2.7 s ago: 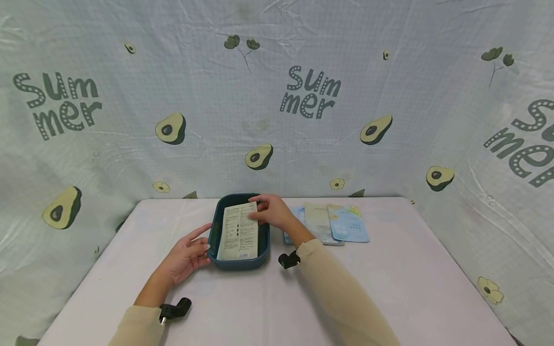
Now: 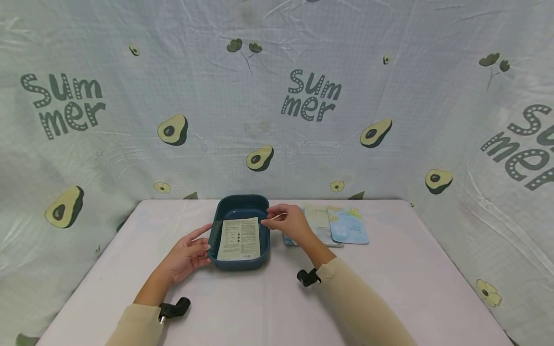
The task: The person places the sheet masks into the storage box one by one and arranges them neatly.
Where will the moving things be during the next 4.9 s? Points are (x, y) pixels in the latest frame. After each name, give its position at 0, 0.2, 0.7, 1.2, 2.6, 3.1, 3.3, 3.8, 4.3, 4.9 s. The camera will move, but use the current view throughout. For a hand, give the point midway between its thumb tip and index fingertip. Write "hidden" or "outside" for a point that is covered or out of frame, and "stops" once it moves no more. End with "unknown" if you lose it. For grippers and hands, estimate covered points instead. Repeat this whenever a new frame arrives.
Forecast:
right hand: (260, 217) (263, 220) (275, 224) (288, 225) (327, 216) (340, 210) (342, 207) (343, 205) (347, 205) (347, 209)

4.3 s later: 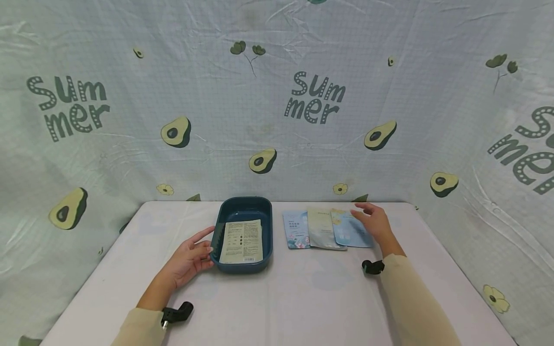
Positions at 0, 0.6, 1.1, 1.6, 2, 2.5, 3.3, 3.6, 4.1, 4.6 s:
right hand: (350, 207) (351, 211) (350, 214) (350, 215) (349, 215) (350, 215) stops

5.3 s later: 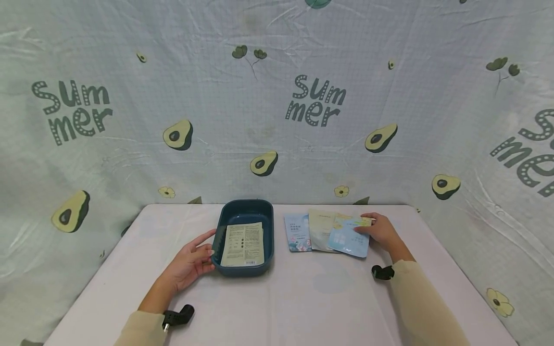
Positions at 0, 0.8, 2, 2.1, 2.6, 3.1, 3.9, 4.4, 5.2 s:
light blue and yellow sheet mask packet: (351, 235) (348, 240) (339, 243) (339, 244) (331, 247) (323, 247) (307, 243) (296, 241) (278, 238)
right hand: (355, 224) (352, 225) (344, 224) (342, 224) (335, 228) (328, 228) (312, 223) (301, 220) (285, 218)

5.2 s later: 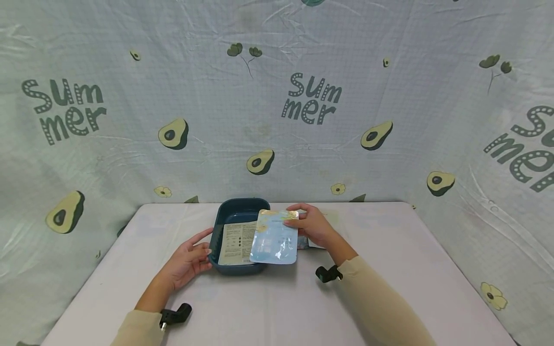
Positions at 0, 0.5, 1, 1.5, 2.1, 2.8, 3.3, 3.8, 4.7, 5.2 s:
light blue and yellow sheet mask packet: (275, 236) (266, 234) (255, 234) (247, 233) (240, 237) (240, 240) (240, 241) (240, 241) stops
right hand: (282, 216) (272, 214) (261, 212) (253, 212) (243, 216) (245, 221) (251, 222) (252, 222) (270, 217) (278, 219)

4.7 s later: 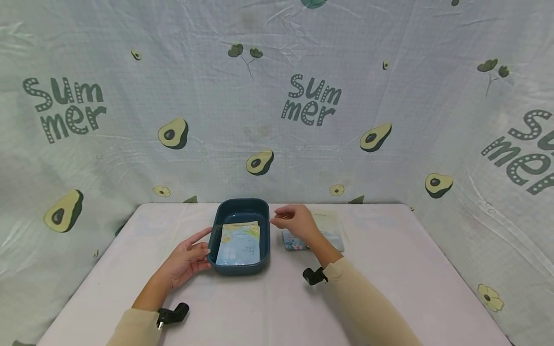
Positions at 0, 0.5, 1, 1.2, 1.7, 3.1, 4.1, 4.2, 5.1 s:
right hand: (269, 217) (277, 219) (289, 219) (293, 219) (306, 219) (322, 211) stops

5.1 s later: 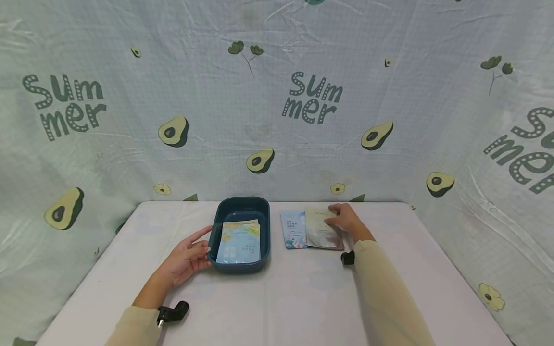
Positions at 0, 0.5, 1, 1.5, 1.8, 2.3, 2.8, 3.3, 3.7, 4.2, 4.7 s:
beige and silver sheet mask packet: (324, 229) (324, 229) (324, 229) (324, 227) (324, 227) (323, 228) (323, 230) (321, 233) (319, 234) (317, 235) (316, 238)

